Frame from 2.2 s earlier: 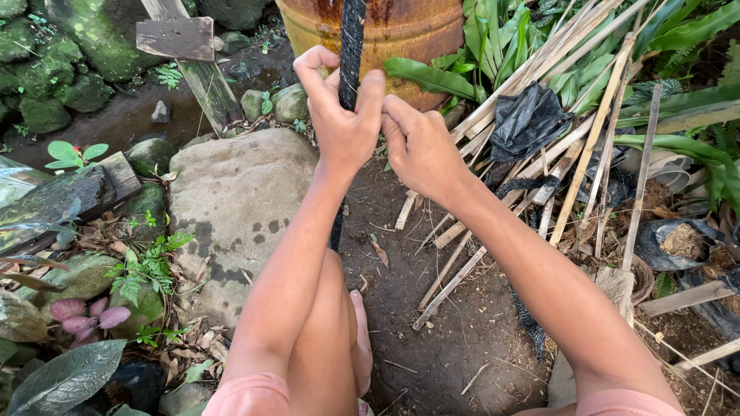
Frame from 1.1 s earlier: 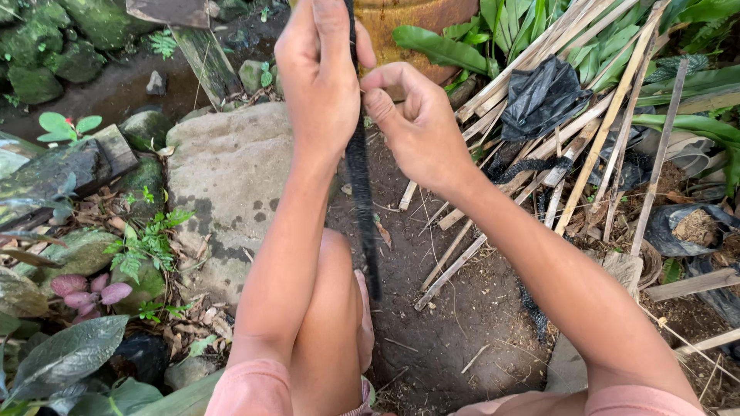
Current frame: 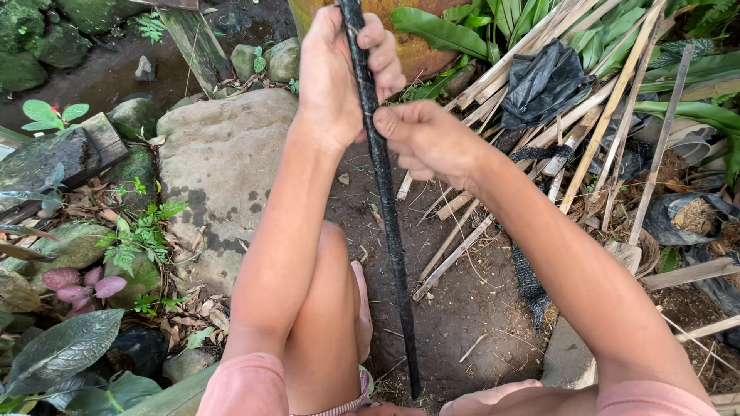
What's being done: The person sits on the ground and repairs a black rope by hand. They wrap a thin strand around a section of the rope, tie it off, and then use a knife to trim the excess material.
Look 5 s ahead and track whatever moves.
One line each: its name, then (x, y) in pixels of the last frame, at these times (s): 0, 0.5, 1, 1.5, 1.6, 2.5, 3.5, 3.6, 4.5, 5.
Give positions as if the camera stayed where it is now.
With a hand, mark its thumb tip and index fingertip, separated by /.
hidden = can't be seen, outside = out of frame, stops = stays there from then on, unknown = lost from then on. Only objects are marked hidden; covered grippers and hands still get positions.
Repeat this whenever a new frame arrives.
black mesh-wrapped stick: (379, 156) (474, 77) (467, 62) (482, 74) (489, 76) (479, 82) (499, 85) (514, 84) (607, 212) (565, 181)
thin tan string: hidden hidden hidden hidden hidden (513, 17) hidden hidden (651, 210) (597, 196)
left hand: outside/(362, 39) (460, 98)/(467, 114) (456, 87)/(459, 121) (462, 89)/(485, 138) (475, 100)/(496, 137) (472, 99)/(478, 122) (484, 111)/(487, 130) (498, 110)/(503, 129) (572, 254)/(570, 239) (545, 216)/(545, 207)
right hand: (377, 116)/(366, 145) (502, 8)/(477, 36) (507, 25)/(485, 27) (510, 17)/(497, 38) (515, 17)/(499, 40) (520, 18)/(512, 30) (541, 31)/(528, 41) (560, 35)/(538, 18) (667, 217)/(645, 203) (612, 219)/(603, 210)

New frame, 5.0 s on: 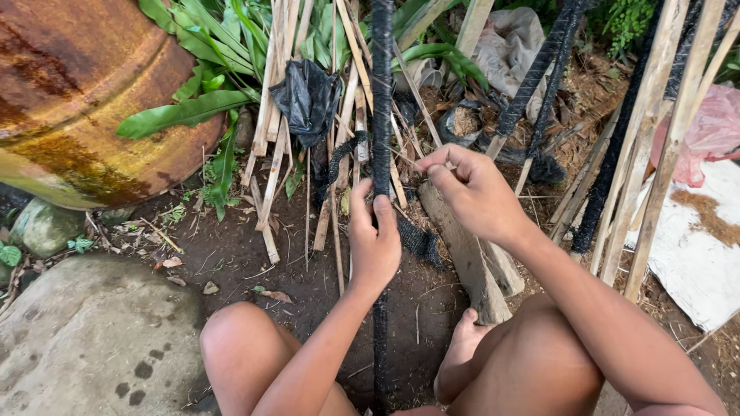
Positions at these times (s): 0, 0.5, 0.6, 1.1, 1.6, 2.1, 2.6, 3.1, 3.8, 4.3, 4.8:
black mesh-wrapped stick: (382, 162) (360, 163) (366, 163) (365, 166) (369, 170) (370, 170) (377, 171) (388, 172) (387, 177) (381, 171) (375, 171)
thin tan string: (407, 161) (392, 182) (394, 179) (386, 180) (389, 190) (386, 196) (391, 196) (388, 192) (394, 204) (387, 192) (387, 197)
left hand: (391, 197)/(386, 188) (367, 190)/(371, 182) (373, 193)/(370, 190) (372, 190)/(366, 198) (386, 194)/(359, 191) (372, 191)/(382, 194) (394, 201)/(368, 197) (386, 195)/(397, 204) (401, 206)/(400, 196) (382, 198)/(392, 198) (391, 204)/(376, 199)
right hand: (428, 169)/(419, 167) (422, 189)/(410, 184) (422, 187)/(409, 179) (418, 194)/(403, 186) (412, 196)/(397, 187) (415, 208)/(397, 201) (421, 203)/(401, 196) (419, 205)/(398, 195) (420, 206)/(401, 204) (418, 206)/(396, 193) (419, 208)/(394, 197)

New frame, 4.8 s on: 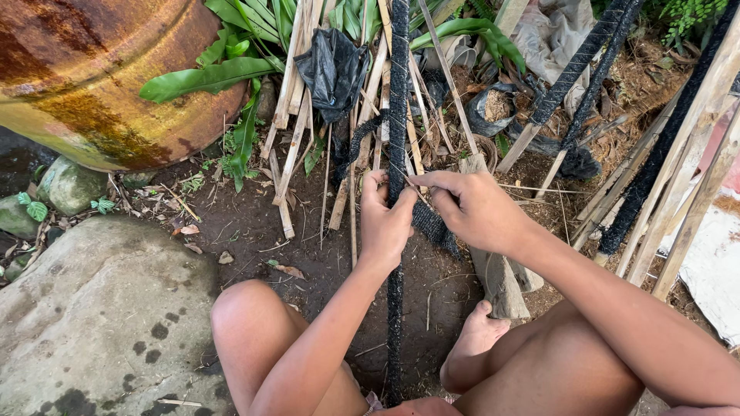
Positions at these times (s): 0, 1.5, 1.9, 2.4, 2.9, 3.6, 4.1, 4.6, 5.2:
black mesh-wrapped stick: (397, 153) (390, 150) (391, 148) (394, 150) (406, 148) (421, 140) (406, 150) (417, 151) (426, 152)
thin tan string: (408, 180) (407, 179) (414, 186) (408, 191) hidden hidden (414, 167) hidden hidden
left hand: (411, 188)/(396, 181) (386, 164)/(402, 172) (403, 167)/(405, 178) (391, 165)/(417, 169) (397, 167)/(429, 185) (426, 203)/(432, 214) (418, 206)/(408, 198) (411, 197)/(425, 195) (416, 198)/(438, 226)
right hand: (440, 194)/(414, 181) (438, 193)/(416, 183) (432, 195)/(418, 191) (426, 198)/(417, 197) (410, 205)/(422, 213) (422, 147)/(423, 158) (418, 164)/(410, 160) (429, 172)/(409, 167) (423, 167)/(432, 174)

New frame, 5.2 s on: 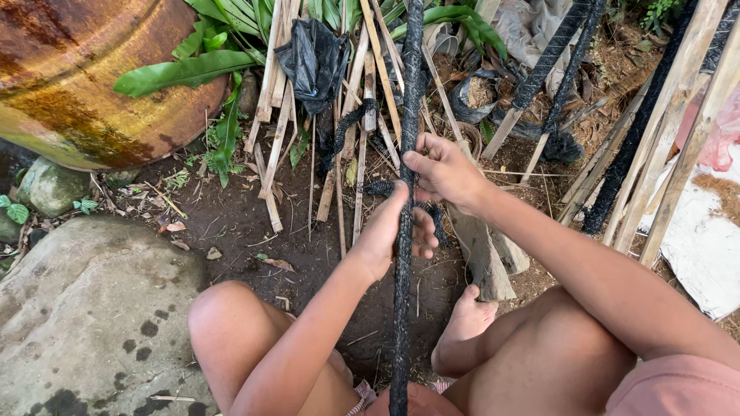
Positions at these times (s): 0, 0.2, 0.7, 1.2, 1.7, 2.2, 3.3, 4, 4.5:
black mesh-wrapped stick: (409, 139) (410, 139) (406, 134) (403, 122) (395, 126) (403, 132) (399, 140) stops
left hand: (401, 186)/(424, 213) (409, 201)/(422, 219) (405, 193)/(416, 208) (399, 188)/(405, 214) (396, 204)/(408, 220) (409, 206)/(423, 223) (404, 203)/(414, 221) (405, 205)/(417, 228) (390, 194)/(410, 218)
right hand: (407, 154)/(416, 161) (410, 156)/(415, 164) (415, 155)/(408, 152) (406, 159)/(411, 165) (401, 169)/(406, 178) (405, 180)/(401, 188) (410, 179)/(409, 178) (411, 186)/(408, 172) (405, 179)/(408, 182)

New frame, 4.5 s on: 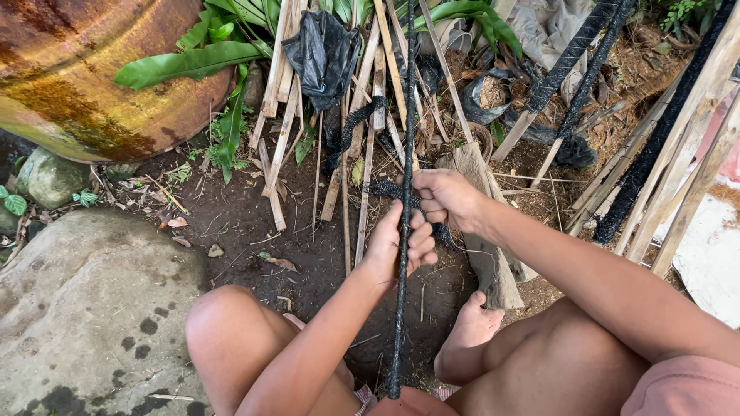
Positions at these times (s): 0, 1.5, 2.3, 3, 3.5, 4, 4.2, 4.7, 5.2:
left hand: (398, 196)/(417, 222) (418, 204)/(428, 224) (410, 201)/(423, 217) (409, 205)/(428, 224) (400, 197)/(425, 222) (419, 211)/(425, 228) (420, 209)/(426, 227) (411, 209)/(430, 232) (415, 204)/(426, 220)
right hand: (413, 181)/(416, 184) (423, 183)/(417, 174) (424, 184)/(415, 176) (423, 193)/(413, 186) (416, 187)/(402, 190) (423, 189)/(433, 190) (422, 187)/(429, 188) (416, 183)/(420, 191) (426, 188)/(416, 180)

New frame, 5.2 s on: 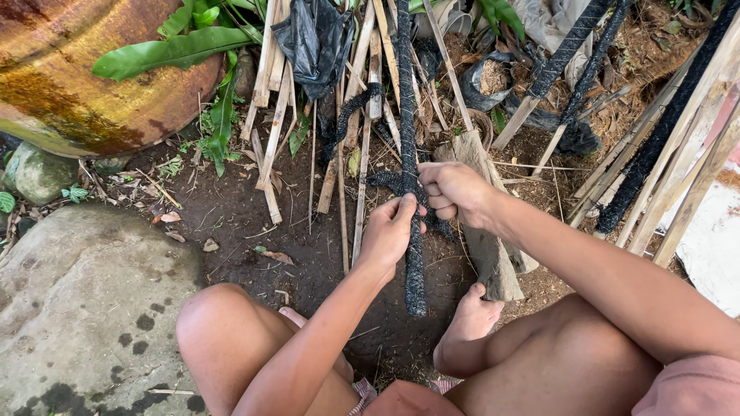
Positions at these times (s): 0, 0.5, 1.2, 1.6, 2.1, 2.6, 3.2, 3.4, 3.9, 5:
right hand: (424, 179)/(414, 171) (415, 178)/(420, 184) (419, 180)/(403, 184) (421, 183)/(424, 183) (417, 179)/(403, 183) (419, 186)/(415, 181) (423, 191)/(425, 186) (421, 183)/(406, 184) (423, 193)/(412, 183) (422, 187)/(420, 180)

